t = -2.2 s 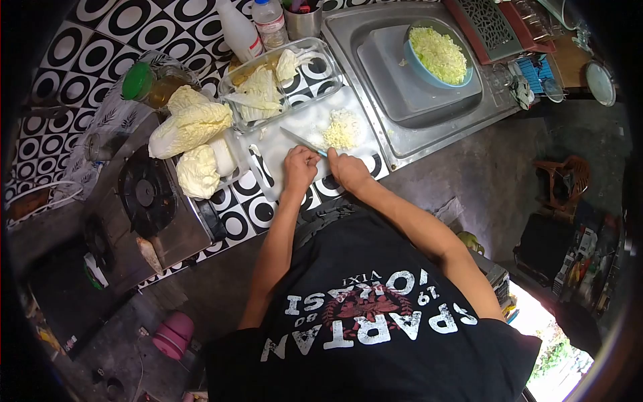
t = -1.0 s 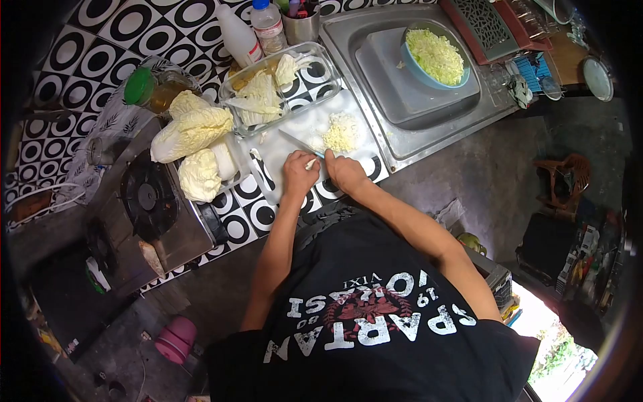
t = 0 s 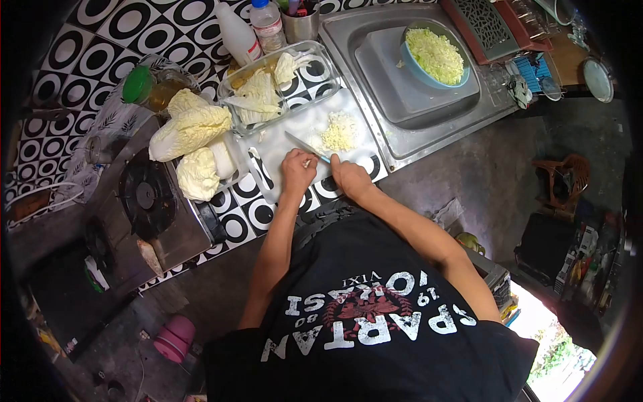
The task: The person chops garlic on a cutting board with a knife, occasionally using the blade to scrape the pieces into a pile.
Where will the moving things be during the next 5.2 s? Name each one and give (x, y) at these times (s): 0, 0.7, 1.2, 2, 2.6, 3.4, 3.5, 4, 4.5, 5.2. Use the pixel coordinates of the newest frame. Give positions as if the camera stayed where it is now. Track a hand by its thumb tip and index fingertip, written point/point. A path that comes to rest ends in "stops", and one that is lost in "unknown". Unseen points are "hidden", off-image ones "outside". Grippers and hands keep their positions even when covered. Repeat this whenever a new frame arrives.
knife with light blue handle: (314, 152) (310, 149) (311, 149) (315, 154) (317, 156) (309, 150) (308, 149) (307, 149) (308, 150) (340, 153)

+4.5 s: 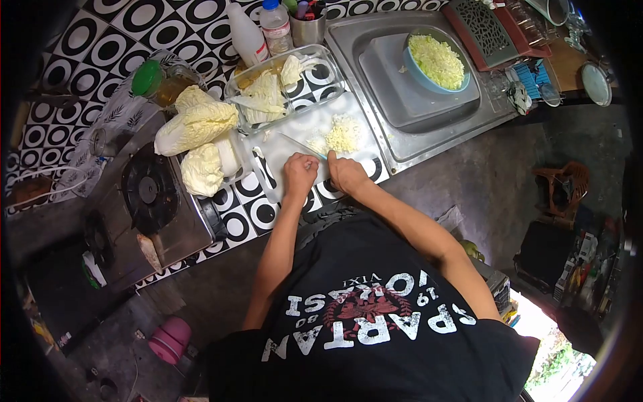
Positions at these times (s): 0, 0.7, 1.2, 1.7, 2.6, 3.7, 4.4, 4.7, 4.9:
knife with light blue handle: (311, 151) (343, 154) (353, 171) (352, 171) (339, 159) (324, 149) (320, 151) stops
sliced garlic clove: (310, 162) (317, 153) (324, 153) (324, 153) (324, 155) (323, 157) (320, 158) (317, 160) (315, 162)
left hand: (315, 162)/(315, 159) (318, 165)/(311, 148) (326, 163)/(323, 149) (326, 166)/(324, 146) (325, 163)/(323, 146) (321, 158)/(322, 154) stops
right hand: (333, 172)/(337, 162) (354, 172)/(362, 171) (366, 189)/(372, 188) (364, 188)/(370, 186) (348, 176)/(355, 177) (341, 181)/(345, 163) (335, 183)/(340, 167) (335, 181)/(340, 166) (335, 177)/(340, 160)

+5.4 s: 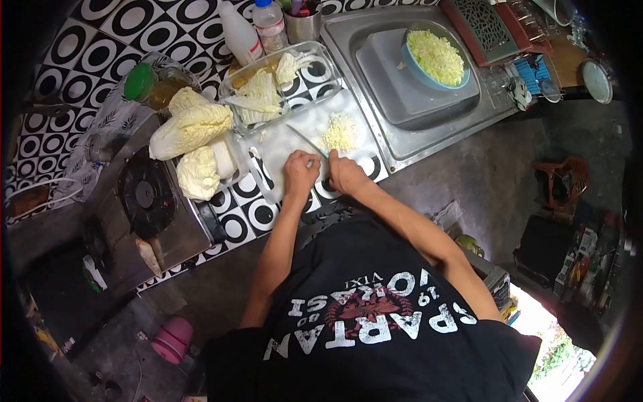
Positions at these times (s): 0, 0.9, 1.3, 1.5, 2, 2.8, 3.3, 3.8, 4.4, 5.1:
knife with light blue handle: (314, 147) (321, 149) (323, 147) (324, 148) (325, 145) (333, 138) (337, 135) (342, 126) (356, 140) (375, 163)
sliced garlic clove: (311, 163) (315, 161) (324, 154) (324, 153) (325, 153) hidden hidden hidden hidden hidden
left hand: (317, 158)/(317, 155) (319, 162)/(316, 156) (325, 154)/(321, 147) (324, 154)/(322, 149) (328, 160)/(321, 150) (333, 161)/(327, 149) (337, 159)/(332, 147) (341, 161)/(335, 150) (350, 179)/(362, 150) (334, 157)/(339, 121)
right hand: (333, 178)/(336, 163) (343, 179)/(345, 162) (344, 172)/(347, 156) (346, 172)/(348, 158) (345, 171)/(348, 156) (353, 165)/(355, 152) (356, 160)/(359, 148) (367, 149)/(368, 137) (363, 153)/(368, 155) (376, 181)/(374, 185)

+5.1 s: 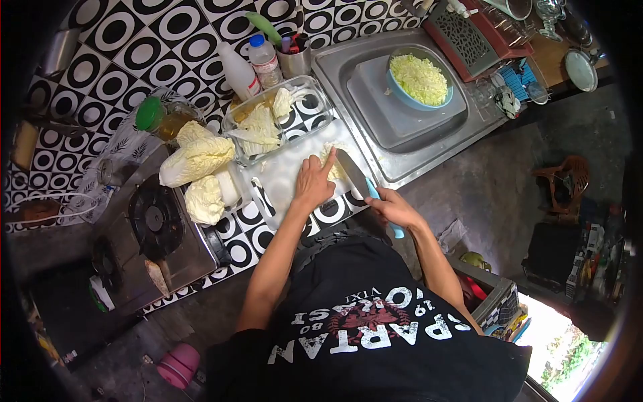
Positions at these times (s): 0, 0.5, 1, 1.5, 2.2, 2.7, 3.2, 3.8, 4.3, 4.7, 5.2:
knife with light blue handle: (366, 186) (354, 177) (369, 188) (353, 193) (336, 201) (326, 191) (329, 190) (316, 193) (330, 187) stops
peeled garlic clove: (262, 166) (262, 166) (262, 166) (262, 166) (262, 166) (263, 168) (286, 172) (282, 194) (306, 196) stops
peeled garlic clove: (256, 182) (256, 182) (256, 182) (256, 182) (256, 182) (256, 182) (256, 182) (256, 182) (255, 180) (255, 183) (306, 181)
left hand: (329, 183)/(332, 149) (348, 195)/(365, 166) (331, 189)/(352, 166) (299, 162)/(324, 152) (280, 175)/(289, 169) (268, 171)/(260, 161) (285, 177)/(285, 167) (281, 200)/(280, 194) (268, 186)/(263, 181) (262, 190)/(260, 189) (309, 178)/(306, 175)
right hand: (368, 202)/(367, 206) (368, 195)/(381, 168) (390, 206)/(398, 176) (367, 204)/(367, 197) (355, 214)/(357, 212) (342, 204)/(345, 200) (344, 206)/(345, 198) (334, 204)/(335, 197) (345, 206)/(346, 198) stops

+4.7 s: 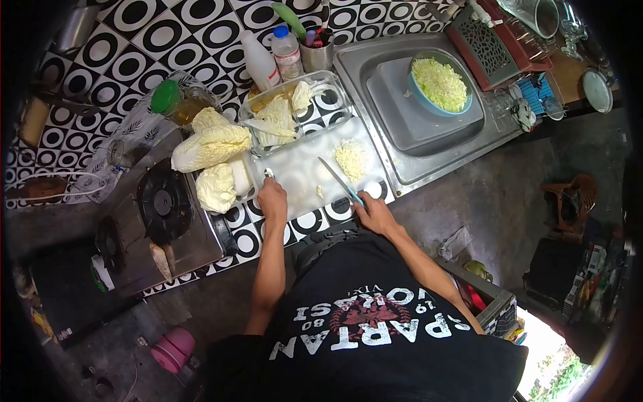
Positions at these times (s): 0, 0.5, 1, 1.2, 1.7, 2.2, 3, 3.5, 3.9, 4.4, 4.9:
knife with light blue handle: (344, 185) (347, 182) (345, 183) (343, 187) (348, 182) (349, 186) (337, 180) (334, 179) (332, 175) stops
peeled garlic clove: (320, 191) (316, 189) (313, 187) (297, 180) stops
peeled garlic clove: (268, 174) (320, 176) (321, 173) (321, 173) (326, 174) (329, 178) (330, 181) (329, 182) (326, 183) stops
left hand: (275, 182)/(273, 181) (323, 174)/(321, 170) (317, 190)/(314, 181) (303, 180)/(298, 168) (327, 179)/(328, 177) (330, 177)/(329, 177) (332, 180)/(331, 178) (331, 181)/(331, 177) stops
right hand: (357, 205)/(358, 197) (358, 201)/(359, 194) (358, 203)/(359, 196) (356, 204)/(356, 197) (360, 200)/(359, 194) (365, 209)/(362, 190) (357, 206)/(350, 183) (355, 204)/(347, 181) (356, 201)/(346, 178) stops

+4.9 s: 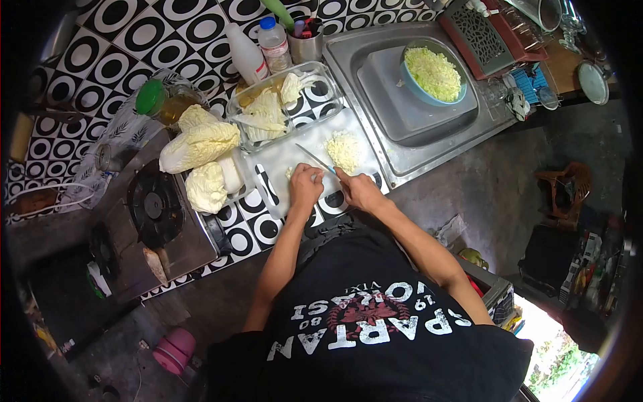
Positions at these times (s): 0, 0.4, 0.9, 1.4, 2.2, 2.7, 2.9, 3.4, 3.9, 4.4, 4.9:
knife with light blue handle: (323, 165) (318, 164) (317, 162) (317, 164) (320, 170) (317, 170) (315, 168) (313, 168) (334, 174) (332, 170) (322, 160)
peeled garlic clove: (289, 173) (289, 173) (289, 173) (289, 173) (289, 173) (289, 173) (289, 173) (289, 173) (292, 175) (320, 167) (320, 166)
left hand: (319, 175)/(320, 172) (320, 175)/(321, 173) (318, 174)/(319, 173) (320, 176)/(319, 174) (318, 177)/(317, 174) (316, 176)/(316, 176) (318, 180)/(317, 178) (321, 188)/(320, 181) (295, 179)/(289, 169) (320, 169)/(321, 166) (321, 170)/(321, 166)
right hand: (347, 189)/(337, 167) (343, 190)/(333, 168) (341, 189)/(331, 166) (340, 191)/(331, 168) (341, 192)/(331, 172) (340, 193)/(331, 173) (335, 191)/(328, 171) (337, 189)/(326, 169) (354, 199)/(348, 179) (350, 196)/(344, 176) (341, 185)/(333, 162)

